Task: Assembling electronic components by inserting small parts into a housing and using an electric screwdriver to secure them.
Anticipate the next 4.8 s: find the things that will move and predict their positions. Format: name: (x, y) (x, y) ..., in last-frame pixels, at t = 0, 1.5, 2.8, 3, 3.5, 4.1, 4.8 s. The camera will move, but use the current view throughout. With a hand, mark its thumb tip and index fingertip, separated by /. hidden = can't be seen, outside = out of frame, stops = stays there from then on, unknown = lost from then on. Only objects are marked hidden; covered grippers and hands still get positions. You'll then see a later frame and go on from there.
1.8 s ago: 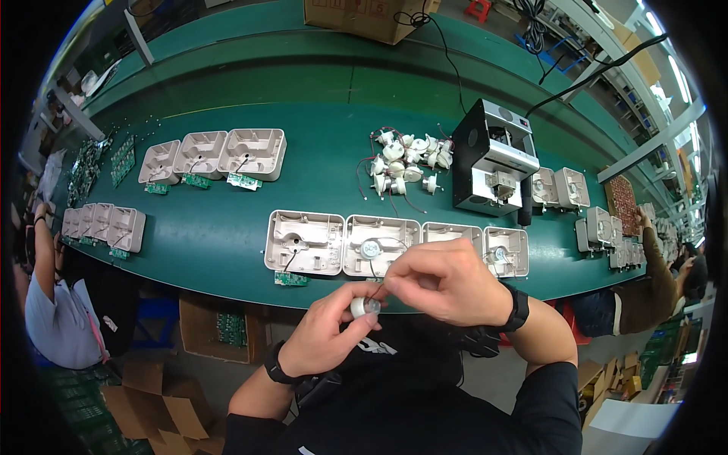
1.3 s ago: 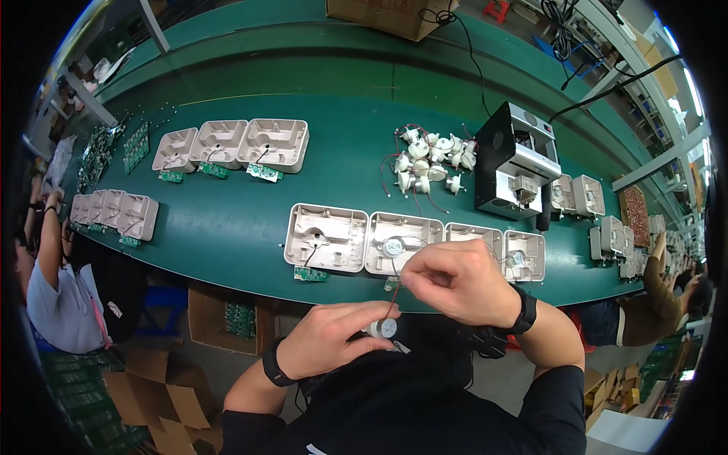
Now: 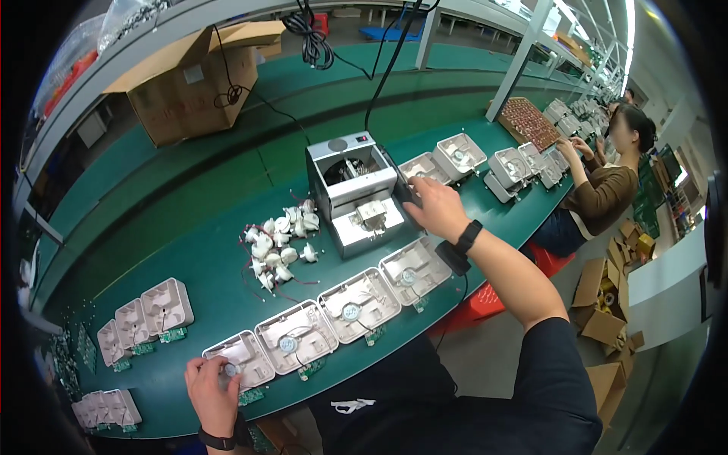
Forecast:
small white round motor with wires: (230, 371) (239, 371) (227, 372) (227, 372) (232, 368) (245, 362) (245, 364)
black electric screwdriver: (406, 189) (424, 161) (492, 215) (485, 218) (472, 212) (420, 155) (459, 212)
beige plastic housing with circuit board: (240, 362) (245, 364) (236, 364) (236, 365) (243, 361) (254, 352) (254, 355)
left hand: (236, 381)/(222, 365) (228, 371)/(211, 358) (219, 370)/(206, 355) (219, 369)/(206, 354) (226, 366)/(211, 349) (237, 361)/(218, 346) (236, 363)/(219, 348)
right hand: (409, 202)/(413, 182) (394, 163)/(398, 161) (456, 217)/(461, 208) (445, 223)/(453, 213) (433, 217)/(441, 211) (391, 150)/(394, 153) (433, 215)/(439, 206)

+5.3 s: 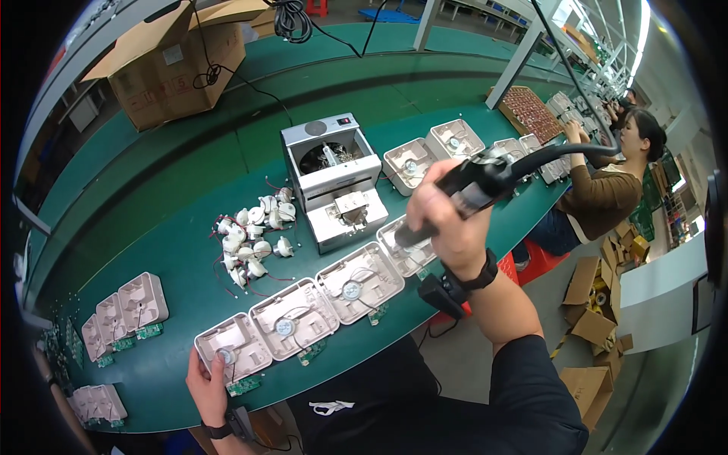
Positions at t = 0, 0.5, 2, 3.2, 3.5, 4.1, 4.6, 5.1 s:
small white round motor with wires: (225, 356) (238, 348) (239, 343) (251, 345) stops
black electric screwdriver: (453, 199) (426, 170) (443, 226) (433, 146) (397, 154) (427, 247) (431, 220) (425, 221)
beige plastic housing with circuit board: (233, 348) (247, 340) (247, 334) (260, 338) stops
left hand: (216, 356)/(200, 338) (232, 349)/(211, 332) (230, 344)/(216, 328) (243, 345)/(222, 326) (246, 346)/(227, 328) stops
right hand: (416, 192)/(423, 183) (385, 166)/(388, 162) (410, 232)/(414, 211) (406, 130)/(405, 137) (366, 146)/(369, 151) (384, 252)/(395, 238) (391, 219)/(396, 201) (387, 214)/(391, 202)

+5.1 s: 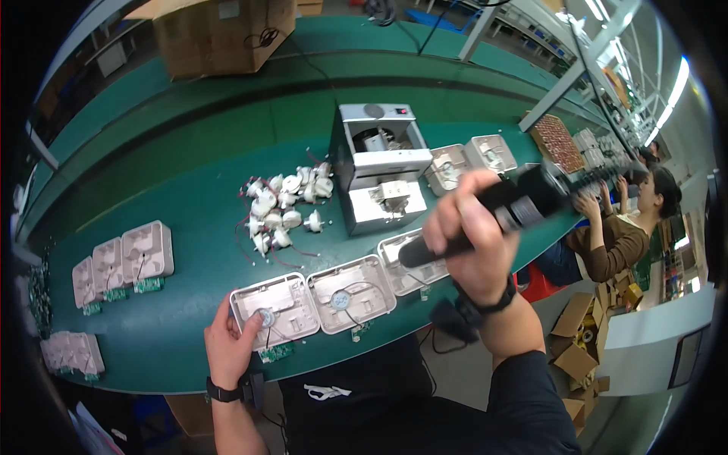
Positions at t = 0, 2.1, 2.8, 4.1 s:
small white round motor with wires: (264, 317) (266, 318) (266, 318) (349, 296)
black electric screwdriver: (487, 215) (466, 162) (367, 296) (472, 259)
beige plastic housing with circuit board: (275, 311) (279, 310) (282, 309) (360, 289)
beige plastic housing with circuit board: (351, 293) (351, 293) (351, 293) (415, 268)
beige plastic housing with circuit board: hidden (445, 242) (445, 242) (503, 215)
left hand: (258, 316)/(236, 293) (262, 316)/(240, 292) (267, 314)/(241, 291) (349, 299)/(319, 272)
right hand: (455, 201)/(457, 193) (446, 141)/(446, 136) (325, 308)/(339, 278) (439, 256)/(446, 234)

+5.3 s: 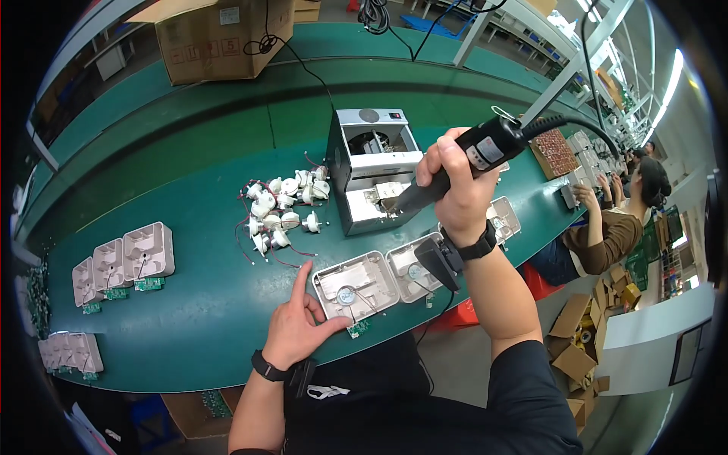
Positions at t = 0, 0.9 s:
black electric screwdriver: (463, 164) (407, 284)
right hand: (440, 146)/(441, 146) (367, 301)/(377, 267)

